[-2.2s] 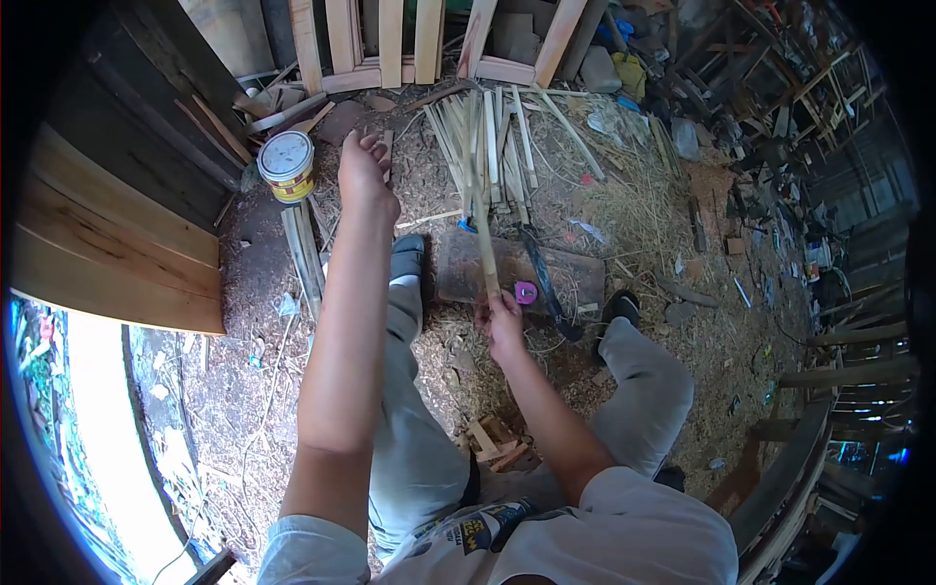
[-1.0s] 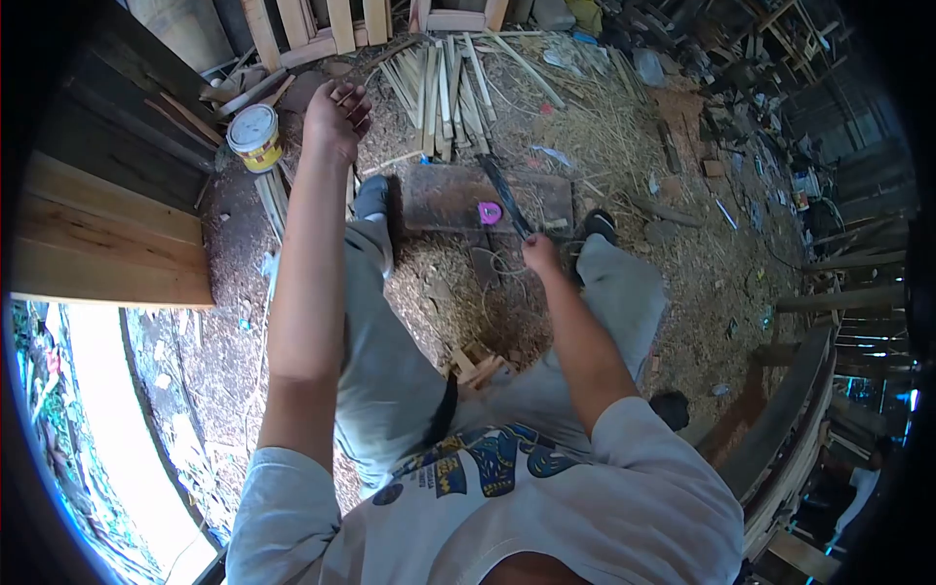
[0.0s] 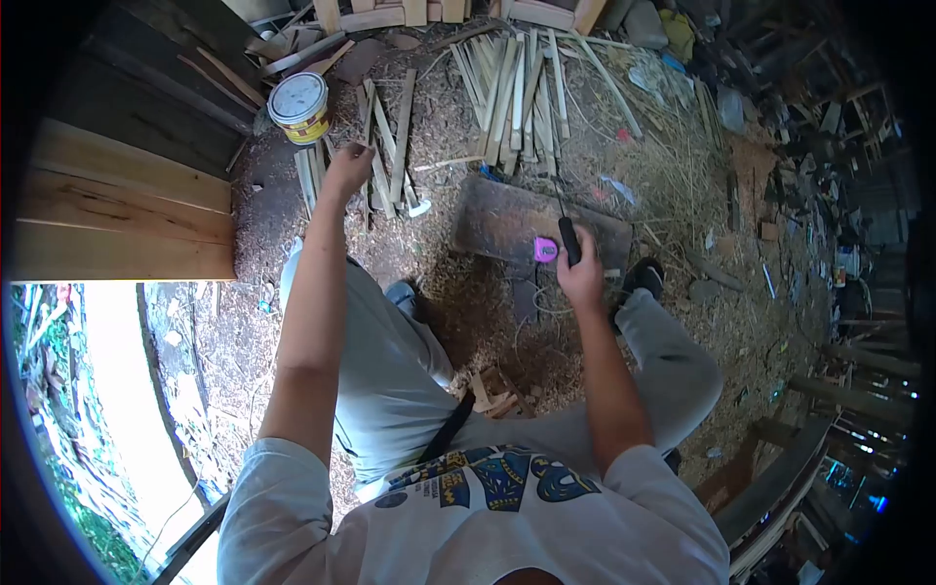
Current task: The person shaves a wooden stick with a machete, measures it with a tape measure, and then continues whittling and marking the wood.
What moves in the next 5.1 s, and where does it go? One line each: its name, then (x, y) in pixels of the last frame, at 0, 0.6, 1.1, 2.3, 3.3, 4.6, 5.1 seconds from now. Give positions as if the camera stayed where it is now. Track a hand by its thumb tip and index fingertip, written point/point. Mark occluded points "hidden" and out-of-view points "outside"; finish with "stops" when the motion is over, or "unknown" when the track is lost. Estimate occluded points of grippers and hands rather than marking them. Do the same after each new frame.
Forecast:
black-handled machete: (563, 209) (500, 201) (474, 197) (516, 229) (614, 294) (604, 246) (620, 247)
wide flat bamboo stick: (402, 135) (402, 135) (402, 135) (388, 77) (606, 196) (555, 141) (543, 127)
left hand: (373, 148)/(364, 151) (378, 171)/(375, 172) (404, 204)/(399, 195) (383, 50)/(370, 51) (582, 403)/(605, 392) (608, 94)/(599, 101) (596, 99)/(582, 95)
right hand: (567, 249)/(577, 225) (517, 200)/(531, 197) (491, 210)/(505, 208) (525, 233)/(537, 225) (619, 259)/(602, 254) (590, 247)/(585, 236) (631, 242)/(628, 227)

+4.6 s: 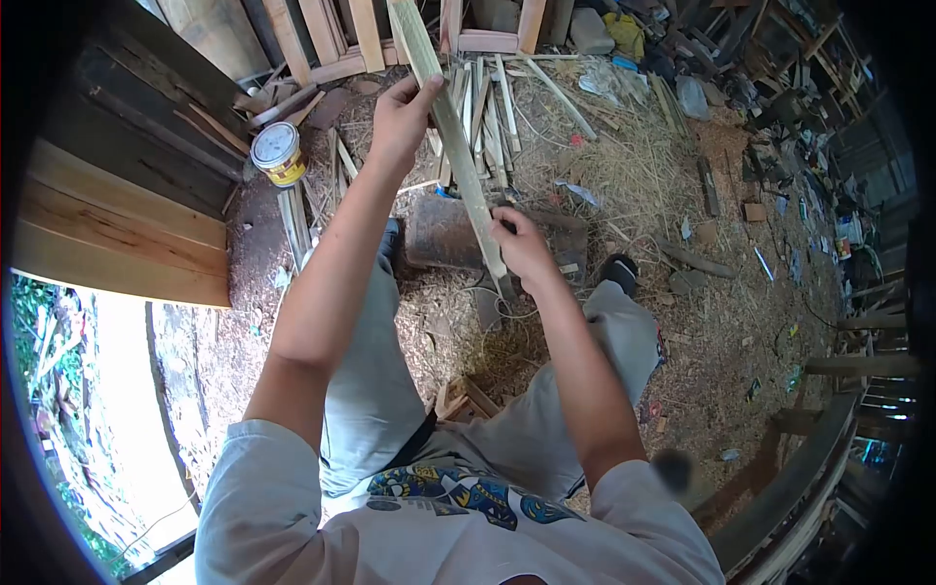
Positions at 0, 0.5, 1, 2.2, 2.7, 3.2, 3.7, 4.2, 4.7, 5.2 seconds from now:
black-handled machete: (506, 221) (524, 220) (521, 212) (531, 132) (518, 133) (520, 129) (514, 129) (520, 122) (507, 124) (479, 141)
wide flat bamboo stick: (452, 139) (441, 129) (440, 126) (464, 172) (478, 201) (485, 203) (487, 210) (482, 216) (483, 219) (481, 203)
left hand: (438, 76)/(443, 86) (435, 84)/(434, 87) (442, 106)/(431, 106) (467, 125)/(449, 130) (490, 194)/(481, 182) (501, 196)/(487, 202) (512, 196)/(500, 205) (503, 198)/(487, 208) (504, 199)/(491, 208) (501, 211)/(478, 218)
right hand: (489, 222)/(489, 216) (532, 211)/(527, 199) (533, 221)/(525, 208) (533, 204)/(528, 196) (525, 218)/(522, 230) (529, 214)/(525, 225) (525, 213)/(523, 220) (540, 214)/(525, 222) (530, 216)/(521, 224) (508, 224)/(501, 226)

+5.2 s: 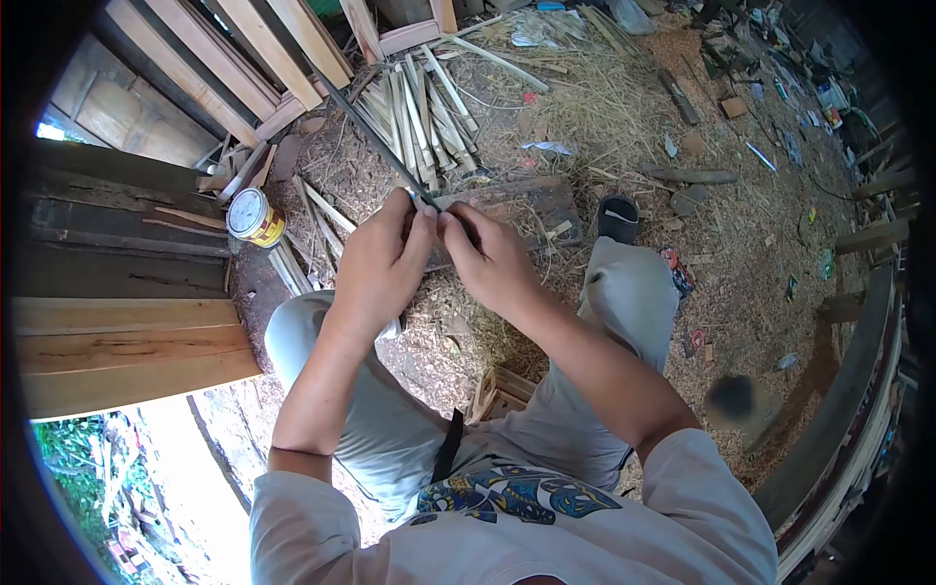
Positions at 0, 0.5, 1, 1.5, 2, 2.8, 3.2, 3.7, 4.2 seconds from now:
black-handled machete: (383, 152) (339, 244) (323, 262) (324, 263) (343, 252) (322, 265) (336, 259) (339, 253) (348, 256)
wide flat bamboo stick: (426, 205) (394, 269) (401, 272) (408, 271) (411, 269) (415, 271) (419, 267) stops
left hand: (427, 213)/(411, 227) (379, 299)/(374, 303) (389, 316)/(384, 313) (399, 318)/(392, 305) (399, 316)/(389, 304) (405, 317)/(401, 303) (409, 316)/(404, 304) stops
right hand: (442, 222)/(442, 224) (407, 306)/(410, 298) (398, 320)/(399, 308) (405, 324)/(406, 315) (415, 308)/(422, 313) (415, 324)/(415, 312) (416, 317)/(418, 309) (420, 314)/(424, 311) (420, 311)/(430, 310)

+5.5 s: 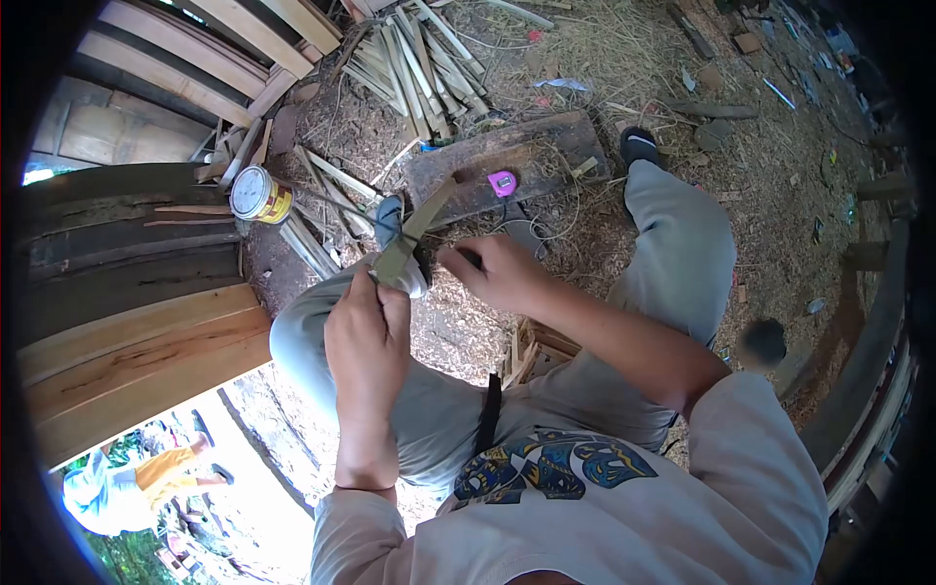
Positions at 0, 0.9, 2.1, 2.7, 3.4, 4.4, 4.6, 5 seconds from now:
black-handled machete: (374, 221) (376, 214) (435, 195) (468, 210) (451, 207) (471, 225) (471, 224) (396, 150)
wide flat bamboo stick: (411, 231) (376, 232) (349, 195) (341, 189) (343, 186) (341, 183) (344, 180) (349, 163)
left hand: (383, 284)/(376, 281) (341, 257)/(343, 282) (312, 205)/(308, 206) (297, 199)/(297, 205) (293, 189)/(293, 202) (285, 185)/(285, 198) (290, 186)/(289, 184) (298, 160)/(288, 150)
right hand: (444, 260)/(454, 266) (435, 250)/(464, 269) (454, 223)/(473, 256) (467, 222)/(489, 253) (462, 221)/(480, 250) (463, 237)/(475, 240) (466, 246)/(478, 258) (399, 205)/(418, 214)

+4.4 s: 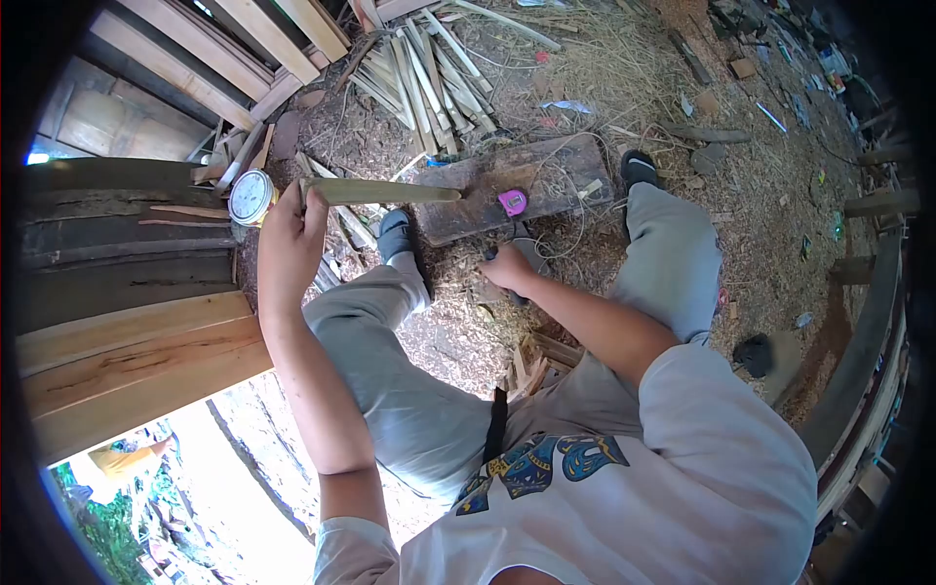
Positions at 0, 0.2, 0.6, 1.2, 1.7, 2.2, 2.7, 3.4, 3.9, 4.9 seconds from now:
black-handled machete: (486, 241) (484, 240) (433, 162) (471, 72) (487, 56) (498, 49) (497, 65) (505, 53) (511, 57) (546, 51)
wide flat bamboo stick: (377, 192) (382, 188) (395, 171) (488, 162) (514, 164) (512, 164) (514, 164) (519, 162) (522, 166) (532, 164)
left hand: (320, 188)/(315, 202) (326, 189)/(322, 188) (342, 162)/(332, 150) (465, 140)/(459, 135) (499, 138)/(500, 130) (498, 135)/(496, 128) (500, 134)/(503, 125) (504, 132)/(504, 126) (508, 138)/(510, 132) (521, 135)/(521, 130)
right hand: (477, 253)/(488, 256) (478, 262)/(490, 274) (433, 218)/(449, 228) (521, 133)/(515, 192) (542, 128)/(526, 176) (546, 127)/(532, 177) (546, 130)/(540, 188) (555, 127)/(542, 185) (564, 130)/(542, 182) (590, 126)/(557, 182)

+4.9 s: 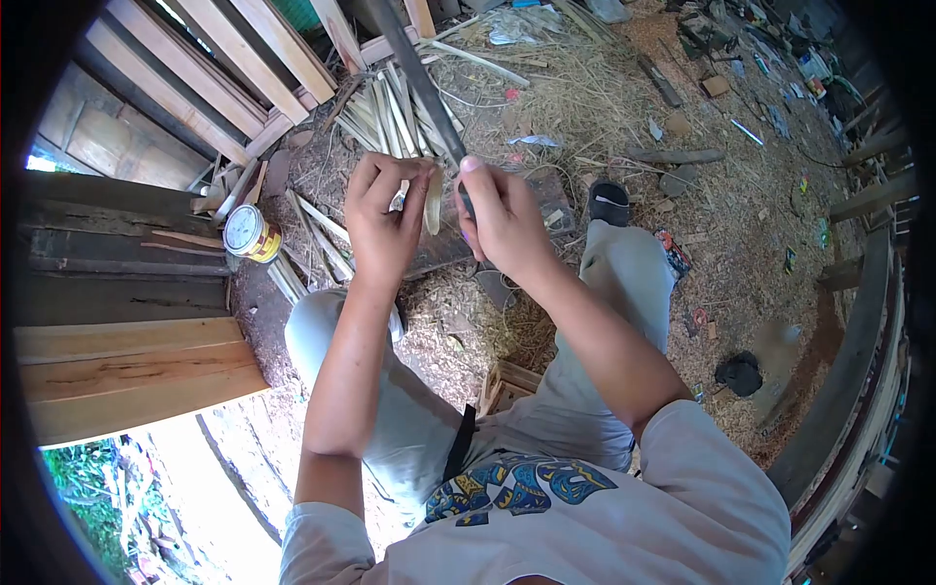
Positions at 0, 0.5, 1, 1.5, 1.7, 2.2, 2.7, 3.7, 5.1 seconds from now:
black-handled machete: (431, 102) (421, 147) (390, 159) (374, 171) (385, 202) (390, 223) (444, 255) (365, 194) (430, 251)
wide flat bamboo stick: (433, 199) (426, 201) (398, 205) (378, 206) (358, 206) (362, 225) (348, 225) (350, 225) (351, 246)
left hand: (423, 175)/(420, 171) (413, 178)/(412, 173) (376, 190)/(369, 178) (361, 203)/(358, 192) (321, 201)/(316, 192) (317, 219)/(314, 210) (299, 225)/(298, 216) (317, 211)/(323, 226) (306, 257)/(294, 245)
right hand: (468, 161)/(455, 212) (449, 178)/(450, 228) (428, 195)/(435, 248) (411, 216)/(419, 264) (411, 230)/(425, 265) (411, 251)/(426, 284) (449, 259)/(466, 293) (391, 231)/(397, 269) (434, 255)/(453, 281)

